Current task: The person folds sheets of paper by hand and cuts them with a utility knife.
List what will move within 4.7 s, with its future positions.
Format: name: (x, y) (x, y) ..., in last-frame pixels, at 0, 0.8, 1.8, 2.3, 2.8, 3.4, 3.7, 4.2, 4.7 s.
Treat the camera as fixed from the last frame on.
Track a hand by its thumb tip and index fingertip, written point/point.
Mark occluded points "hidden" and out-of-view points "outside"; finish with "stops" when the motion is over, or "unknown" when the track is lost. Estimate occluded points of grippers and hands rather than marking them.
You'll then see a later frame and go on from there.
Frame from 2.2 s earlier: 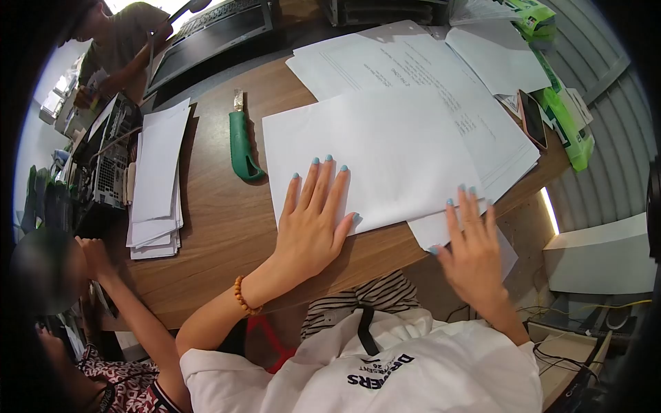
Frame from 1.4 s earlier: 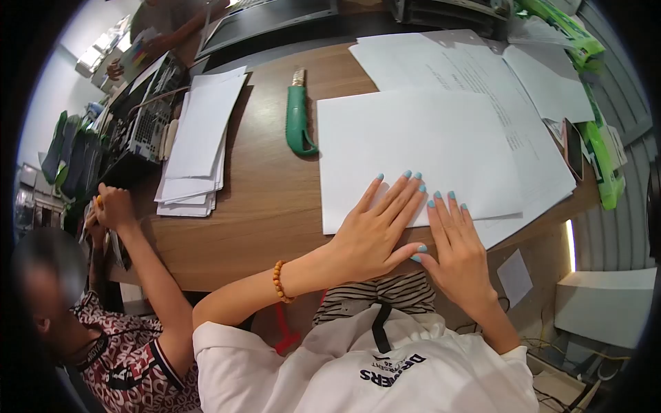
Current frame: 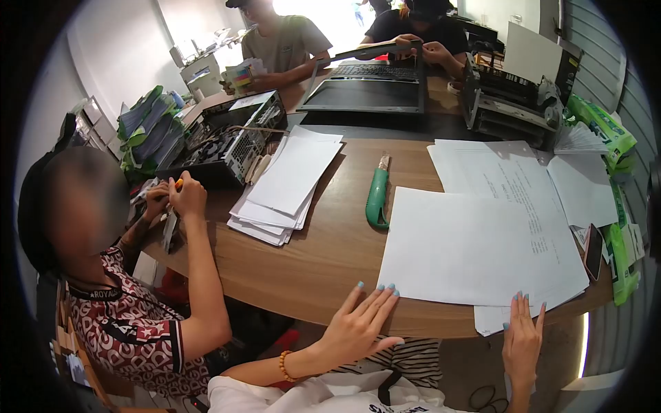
green utility knife: (377, 193) (373, 173) (456, 139) (488, 299) (468, 353) (463, 356) (460, 357) (461, 348) (460, 341)
white paper sheet: (456, 248) (428, 272) (363, 242) (377, 247) (381, 251) (379, 249) (380, 251) (372, 250) (365, 250)
left hand: (401, 339)/(394, 296) (401, 335)/(415, 307) (394, 290)/(402, 263) (387, 257)/(387, 217) (389, 268)/(397, 223) (410, 300)/(405, 253) (408, 305)/(405, 256) unknown
right hand: (507, 326)/(516, 300) (352, 198)/(367, 168) (470, 136)/(459, 147) (492, 325)/(504, 303) (474, 371)/(490, 351) (462, 375)/(482, 357) (460, 375)/(479, 358) (468, 367)/(482, 351) (468, 359)/(485, 341)

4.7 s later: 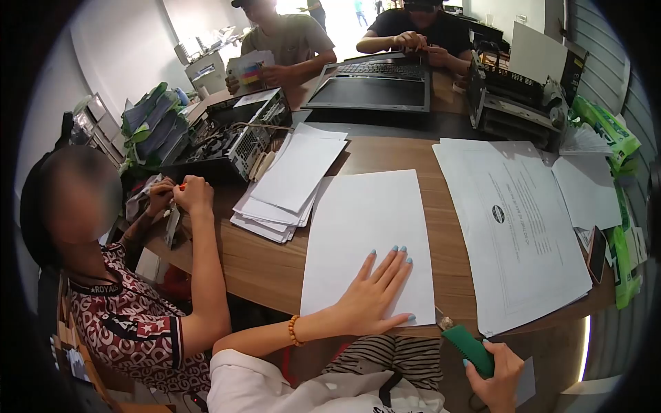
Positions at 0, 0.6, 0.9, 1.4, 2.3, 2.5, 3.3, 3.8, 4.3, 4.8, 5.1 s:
green utility knife: (463, 342) (466, 339) (462, 336) (459, 331) (457, 306) (458, 293) (443, 196) (510, 190) (516, 199) stops
white paper sheet: (369, 248) (370, 246) hidden hidden hidden (380, 245) (382, 254) (383, 260) (377, 254) (398, 236) (394, 235)
right hand: (470, 360)/(487, 342) (473, 362)/(489, 346) (472, 360)/(487, 345) (468, 355)/(483, 339) (468, 329)/(482, 314) (469, 315)/(482, 301) (452, 213)/(465, 205) (513, 208)/(527, 200) (432, 287)/(419, 275) (446, 251)/(461, 216) (462, 224)/(467, 211)

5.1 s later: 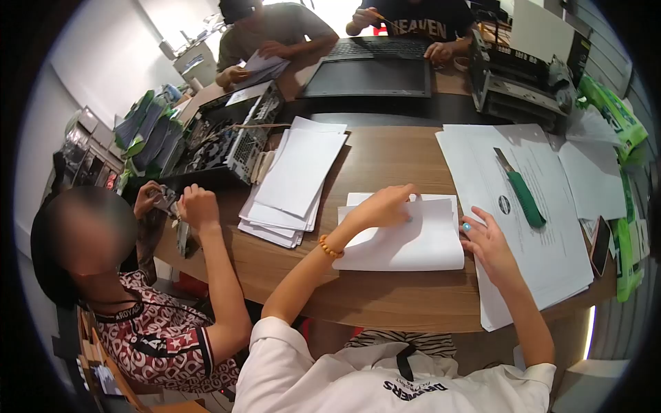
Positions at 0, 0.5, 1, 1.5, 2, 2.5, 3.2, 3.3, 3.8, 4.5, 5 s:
green utility knife: (521, 192) (521, 192) (521, 192) (521, 192) (521, 192) (521, 192) (521, 192) (521, 192) (521, 192) (521, 192) (490, 246)
white paper sheet: (400, 233) (402, 229) (409, 227) (412, 235) (413, 244) (408, 232) (413, 235) (412, 235) (411, 238) (404, 241) (373, 243)
left hand: (405, 215)/(416, 193) (407, 212)/(413, 196) (413, 203)/(424, 183) (413, 206)/(430, 187) (408, 212)/(400, 213) (392, 203)/(390, 196) (390, 200)/(385, 200) (390, 199)/(385, 201) (390, 209)/(390, 207) (384, 208)/(385, 206) (360, 230)/(367, 198)
right hand: (466, 226)/(471, 207) (452, 210)/(450, 199) (452, 208)/(446, 200) (453, 205)/(445, 196) (451, 197)/(443, 192) (463, 187)/(465, 167) (399, 314)/(403, 260) (399, 324)/(402, 274) (375, 349)/(372, 304) (454, 235)/(465, 201) (501, 271)/(508, 247)

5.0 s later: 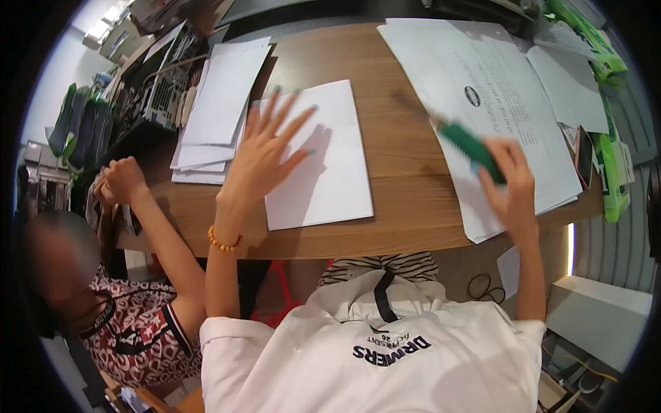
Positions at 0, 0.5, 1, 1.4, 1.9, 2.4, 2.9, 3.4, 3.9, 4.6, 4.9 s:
green utility knife: (463, 140) (435, 254) (422, 239) (418, 218) (407, 173) (369, 101) (391, 57) stops
white paper sheet: (315, 155) (322, 155) (322, 150) (319, 150) (316, 150) (314, 151) (312, 152) (310, 150) (196, 74) (218, 102) (218, 102)
left hand: (297, 142)/(298, 103) (333, 157)/(323, 111) (349, 183)/(332, 132) unknown
right hand: (482, 172)/(487, 141) (453, 276)/(462, 248) (441, 265)/(451, 238) (436, 241)/(445, 211) (433, 197)/(436, 165) (388, 120)/(391, 93) (354, 81)/(366, 52) (330, 105)/(323, 103) (235, 76)/(204, 87) (332, 115)/(292, 81) (494, 194)/(502, 156)

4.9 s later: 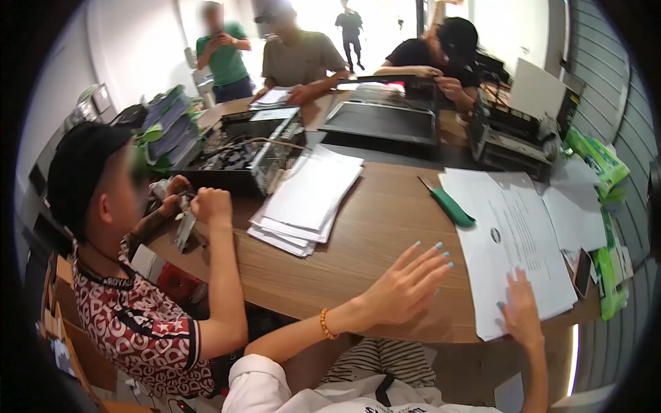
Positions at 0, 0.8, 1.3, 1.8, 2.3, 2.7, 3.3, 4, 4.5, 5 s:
green utility knife: (447, 203) (420, 183) (400, 180) stops
white paper sheet with printed text and oval logo: (513, 246) (510, 247) (494, 248) (480, 241) (472, 241) (465, 238) (465, 238) (470, 237) (465, 242) (465, 241)
left hand: (430, 292)/(446, 265) (429, 214)/(433, 205) (452, 242)/(463, 226) (457, 339)/(453, 311) (430, 217)/(419, 204) (459, 277)/(461, 253) (459, 276)/(460, 251) (451, 284)/(457, 258) (453, 273)/(455, 253) (453, 264)/(448, 260)
right hand: (501, 305)/(510, 276) (499, 343)/(499, 330) (455, 344)/(454, 337) (501, 319)/(501, 309) (471, 287)/(481, 255) unknown

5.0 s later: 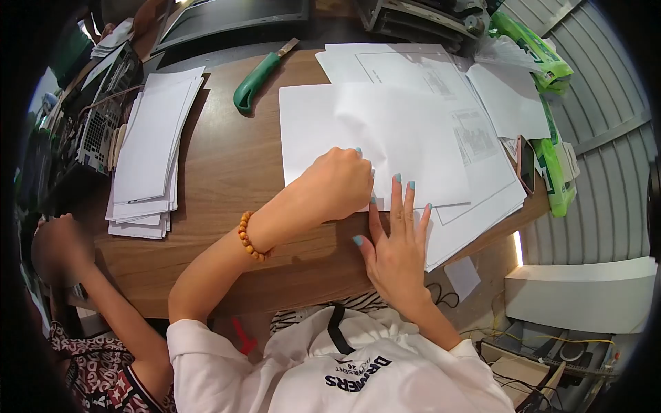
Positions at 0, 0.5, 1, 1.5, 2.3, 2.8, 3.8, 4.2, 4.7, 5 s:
green utility knife: (259, 76) (259, 76) (259, 76) (259, 76) (259, 58) (437, 205) (417, 245) (414, 245) (393, 189) (367, 135)
white paper sheet with printed text and oval logo: (374, 147) (370, 150) (374, 159) (350, 245) (277, 219) (271, 165) (273, 165) (273, 168) (273, 173) (271, 174)
left hand: (361, 181)/(353, 174) (375, 245)/(362, 192) (334, 256)/(289, 208) (323, 305)/(315, 264) (303, 250)/(311, 212) (349, 202)/(335, 148) (336, 200)/(336, 154) unknown
right hand: (358, 238)/(376, 206) (395, 232)/(380, 206) (397, 241)/(384, 215) (479, 257)/(474, 248) (255, 75)/(264, 62) (454, 227)/(456, 204) (433, 265)/(437, 246) (429, 264)/(433, 247) (411, 208)/(412, 186) (384, 150)/(382, 131)

